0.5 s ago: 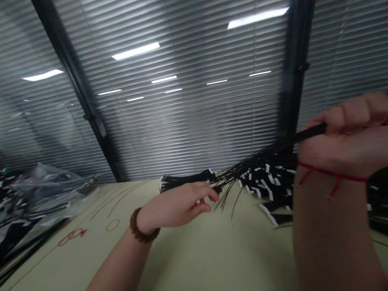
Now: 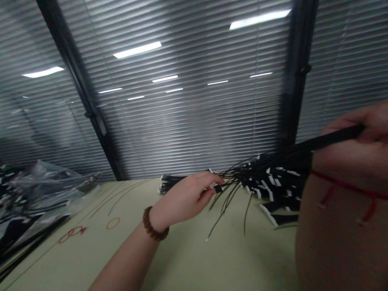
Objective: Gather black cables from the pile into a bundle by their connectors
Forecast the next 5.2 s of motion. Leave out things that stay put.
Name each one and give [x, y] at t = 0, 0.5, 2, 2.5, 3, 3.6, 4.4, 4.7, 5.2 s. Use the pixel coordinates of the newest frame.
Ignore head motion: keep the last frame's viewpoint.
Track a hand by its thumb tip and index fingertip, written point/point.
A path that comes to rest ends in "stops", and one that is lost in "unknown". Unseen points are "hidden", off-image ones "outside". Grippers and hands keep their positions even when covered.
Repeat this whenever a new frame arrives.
black cable harness with white connectors: [270, 160] [258, 165] [225, 164] [219, 165] [186, 181] [180, 169] [173, 178] [173, 187] [176, 176]
left hand: [213, 190]/[227, 187] [235, 206]/[235, 185] [169, 171]/[168, 153] [175, 175]/[182, 157] [164, 149]/[162, 165] [152, 167]/[155, 137] [171, 154]/[166, 156] [176, 161]/[172, 155] [175, 157]/[176, 161]

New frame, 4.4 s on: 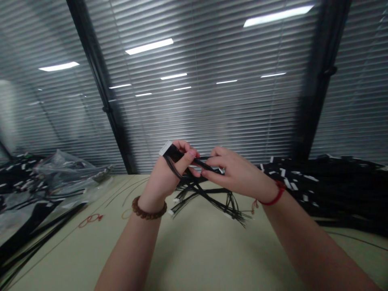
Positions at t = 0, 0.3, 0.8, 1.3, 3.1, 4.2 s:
black cable harness with white connectors: [197, 174] [197, 182] [200, 172] [217, 172] [194, 185] [212, 158]
left hand: [199, 150]/[192, 152] [202, 157]/[196, 151] [201, 153]/[202, 157] [199, 172]/[213, 164] unknown
right hand: [202, 174]/[203, 175] [215, 155]/[218, 169] [207, 153]/[205, 159] [211, 146]/[210, 156] [243, 155]/[237, 149] [228, 137]/[230, 143]

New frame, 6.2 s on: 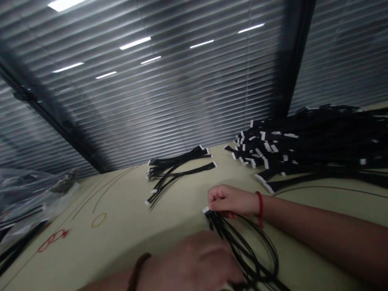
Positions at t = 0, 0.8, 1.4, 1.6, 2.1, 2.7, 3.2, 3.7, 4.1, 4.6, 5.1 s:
black cable harness with white connectors: [242, 251] [234, 238] [218, 252] [212, 250] [213, 251] [211, 250] [206, 249] [205, 239] [205, 241] [207, 241] [202, 238]
left hand: outside/[237, 290] [211, 229]/[210, 226] [206, 233]/[208, 245] [203, 244]/[202, 259] [208, 256]/[208, 254] [207, 240]/[211, 246] [204, 235]/[203, 227] [196, 227]/[201, 211] [198, 232]/[203, 216] [196, 226]/[203, 213] [194, 227]/[201, 213]
right hand: [205, 206]/[206, 210] [203, 218]/[206, 223] [192, 234]/[198, 242] [204, 243]/[200, 236] [198, 235]/[207, 232] [199, 232]/[205, 233] [202, 225]/[202, 222] [221, 244]/[229, 258] [213, 235]/[219, 249] unknown

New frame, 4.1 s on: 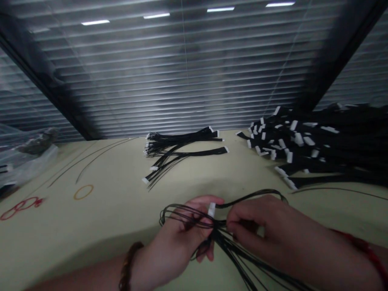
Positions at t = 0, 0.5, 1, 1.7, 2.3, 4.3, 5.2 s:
left hand: [220, 225]/[220, 205] [216, 218]/[221, 202] [218, 219]/[220, 201] [215, 226]/[222, 206] [221, 224]/[222, 205] [216, 220]/[217, 201] [214, 221]/[217, 200]

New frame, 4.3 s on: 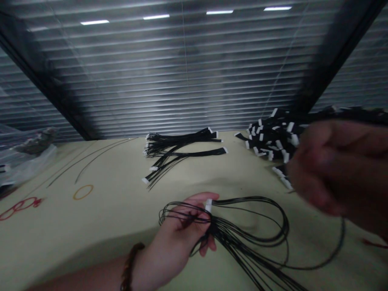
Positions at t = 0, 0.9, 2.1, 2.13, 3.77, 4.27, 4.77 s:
black cable harness with white connectors: [227, 230] [219, 229] [223, 243] [222, 240] [222, 231] [219, 232] [220, 234]
left hand: [216, 219]/[217, 201] [213, 219]/[216, 199] [223, 228]/[225, 217] [222, 225]/[223, 213] [219, 221]/[217, 203] [218, 226]/[219, 205] [219, 225]/[222, 209]
right hand: [276, 180]/[278, 207] [252, 221]/[259, 241] [236, 181]/[241, 169] [238, 185]/[241, 171] unknown

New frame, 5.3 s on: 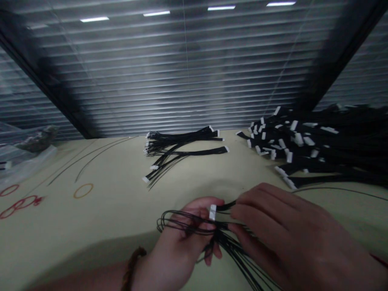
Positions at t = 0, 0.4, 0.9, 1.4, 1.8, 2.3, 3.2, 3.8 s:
black cable harness with white connectors: [222, 236] [221, 233] [227, 231] [227, 233] [223, 231] [222, 232] [226, 247] [219, 230]
left hand: [221, 225]/[221, 207] [221, 226]/[220, 207] [220, 220]/[218, 202] [219, 221]/[217, 201] [222, 223]/[220, 202] [222, 224]/[219, 204] [232, 233]/[230, 224] [219, 223]/[218, 203]
right hand: [238, 226]/[237, 237] [242, 234]/[234, 240] [305, 145]/[306, 174] [272, 181]/[273, 203] [249, 218]/[251, 235] [249, 222]/[252, 241] [239, 171]/[245, 163] [234, 229]/[236, 251]

